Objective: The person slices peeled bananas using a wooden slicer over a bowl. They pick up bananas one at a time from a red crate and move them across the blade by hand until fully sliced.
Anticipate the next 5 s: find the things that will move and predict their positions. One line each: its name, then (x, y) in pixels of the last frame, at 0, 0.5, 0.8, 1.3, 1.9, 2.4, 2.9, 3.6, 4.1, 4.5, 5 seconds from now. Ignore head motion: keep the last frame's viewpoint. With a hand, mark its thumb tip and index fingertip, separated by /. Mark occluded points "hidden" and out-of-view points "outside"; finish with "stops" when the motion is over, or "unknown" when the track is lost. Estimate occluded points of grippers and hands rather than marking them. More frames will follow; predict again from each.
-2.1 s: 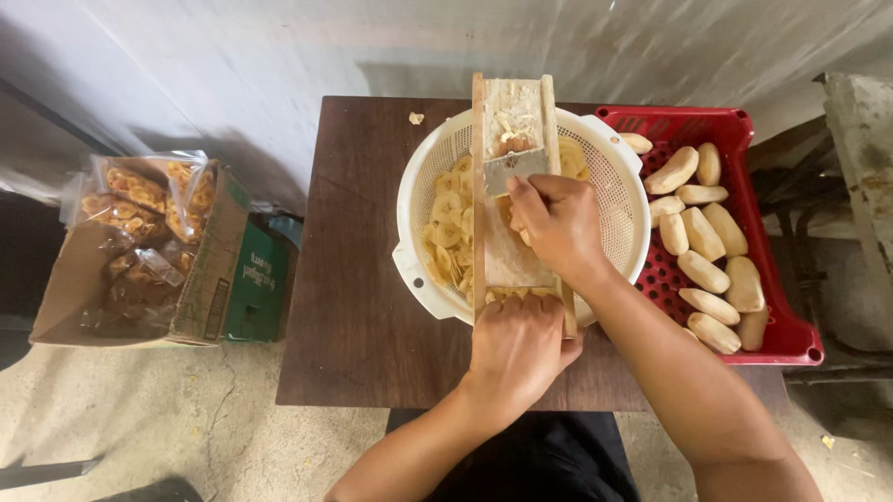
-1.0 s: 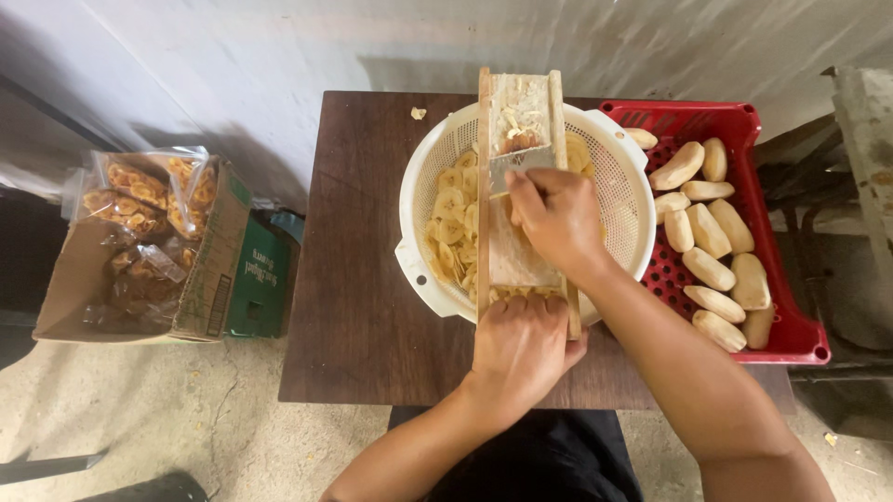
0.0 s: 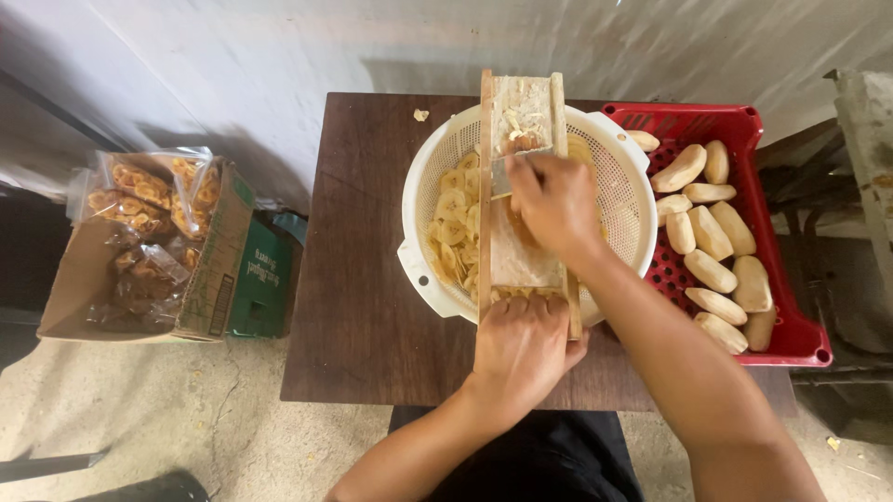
peeled banana: (519, 204) (516, 165) (521, 214) (510, 156) (516, 217) (508, 155) (516, 203) (530, 197) (513, 162) (536, 176) (510, 161)
right hand: (513, 162)/(517, 198) (501, 101)/(502, 137) (513, 160)/(511, 196) (499, 98)/(503, 133) (507, 177)/(509, 208) (497, 102)/(501, 135) (505, 153)/(509, 189) (519, 126)/(520, 170) (502, 101)/(508, 136) (523, 102)/(526, 146) (500, 108)/(506, 137)

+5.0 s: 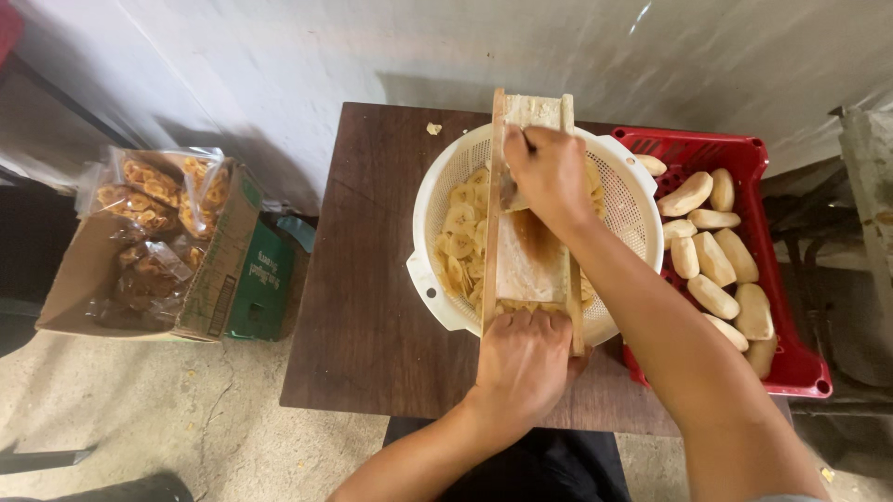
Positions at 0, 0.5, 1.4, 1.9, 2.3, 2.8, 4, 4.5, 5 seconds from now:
peeled banana: (520, 181) (537, 206) (540, 191) (518, 185) (539, 172) (525, 216) (568, 170) (549, 192) (554, 235)
left hand: (580, 355)/(553, 330) (585, 359)/(555, 342) (583, 363)/(555, 349) (579, 357)/(551, 343) (580, 362)/(554, 348) (581, 349)/(552, 339) (595, 380)/(561, 357) (603, 374)/(558, 358) (581, 365)/(557, 358)
right hand: (513, 130)/(517, 158) (535, 139)/(528, 177) (538, 117)/(529, 152) (508, 135)/(521, 165) (538, 99)/(528, 127) (507, 172)/(525, 194) (569, 114)/(577, 121) (520, 182)/(532, 176) (537, 255)/(553, 214)

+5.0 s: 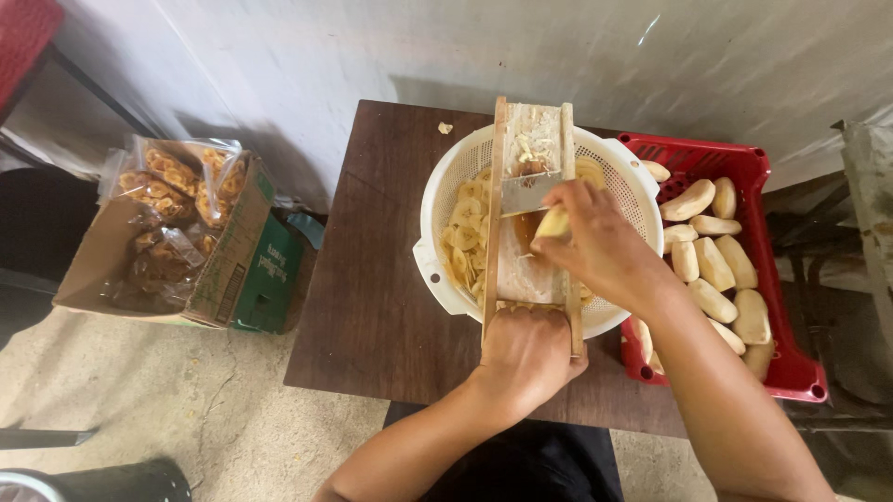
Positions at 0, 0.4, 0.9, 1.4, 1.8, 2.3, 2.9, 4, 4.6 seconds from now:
peeled banana: (554, 223) (540, 175) (545, 198) (542, 151) (539, 216) (533, 163) (537, 231) (526, 221) (527, 232)
right hand: (536, 242)/(553, 204) (524, 188)/(539, 158) (517, 207)/(548, 175) (534, 142)/(552, 138) (539, 178)/(558, 185) (525, 150)/(553, 149) (524, 220)/(553, 214) (514, 195)/(545, 192) (521, 195)/(544, 192)

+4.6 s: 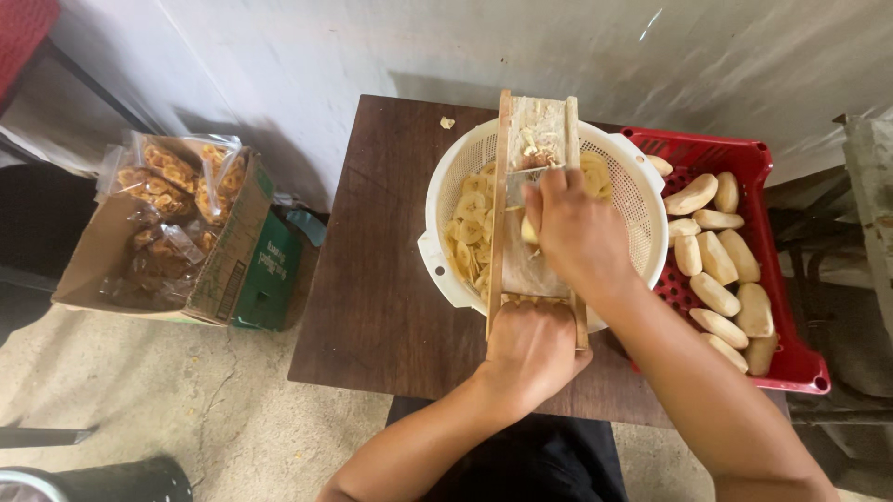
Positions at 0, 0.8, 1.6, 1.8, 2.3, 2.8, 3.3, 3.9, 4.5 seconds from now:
peeled banana: (533, 227) (546, 208) (548, 178) (541, 234) (534, 168) (539, 241) (536, 178) (532, 171) (540, 235)
right hand: (527, 190)/(550, 187) (544, 170)/(568, 173) (543, 139)/(567, 148) (530, 208)/(561, 207) (529, 136)/(556, 140) (529, 211)/(559, 215) (532, 143)/(555, 148) (514, 146)/(553, 152) (528, 213)/(560, 215)

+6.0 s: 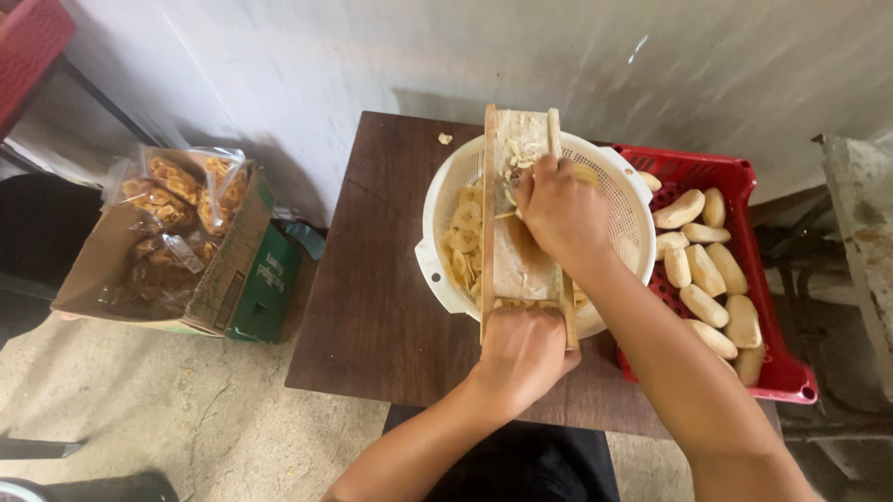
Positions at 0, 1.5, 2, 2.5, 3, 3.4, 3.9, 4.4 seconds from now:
peeled banana: hidden hidden hidden (630, 217) (544, 220) (535, 219) (525, 171) (537, 241)
right hand: (524, 173)/(548, 178) (548, 228)/(549, 206) (622, 224)/(610, 209) (610, 228)/(630, 194) (540, 234)/(546, 197) (537, 231)/(540, 201) (520, 182)/(527, 154) (541, 256)/(543, 221)

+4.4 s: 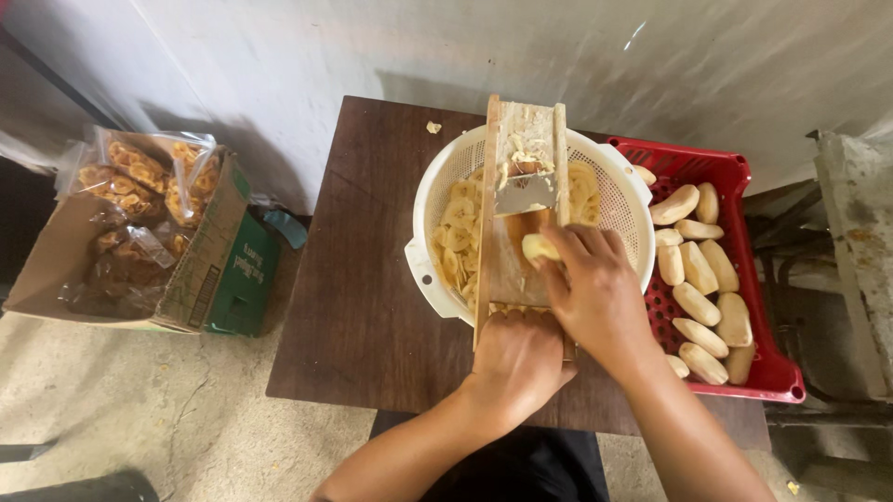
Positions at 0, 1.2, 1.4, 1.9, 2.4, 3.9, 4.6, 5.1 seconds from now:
peeled banana: (543, 248) (536, 202) (531, 161) (543, 232) (534, 163) (545, 191) (545, 162) (548, 213)
left hand: (570, 365)/(547, 344) (568, 362)/(543, 343) (570, 358)/(544, 337) (567, 360)/(548, 344) (571, 360)/(547, 343) (574, 356)/(550, 340) (575, 342)/(551, 339) (575, 363)/(549, 340)
right hand: (546, 264)/(549, 227) (534, 211)/(537, 186) (527, 171)/(535, 143) (543, 245)/(549, 213) (530, 175)/(537, 146) (542, 196)/(549, 173) (538, 175)/(541, 148) (549, 231)/(553, 202)

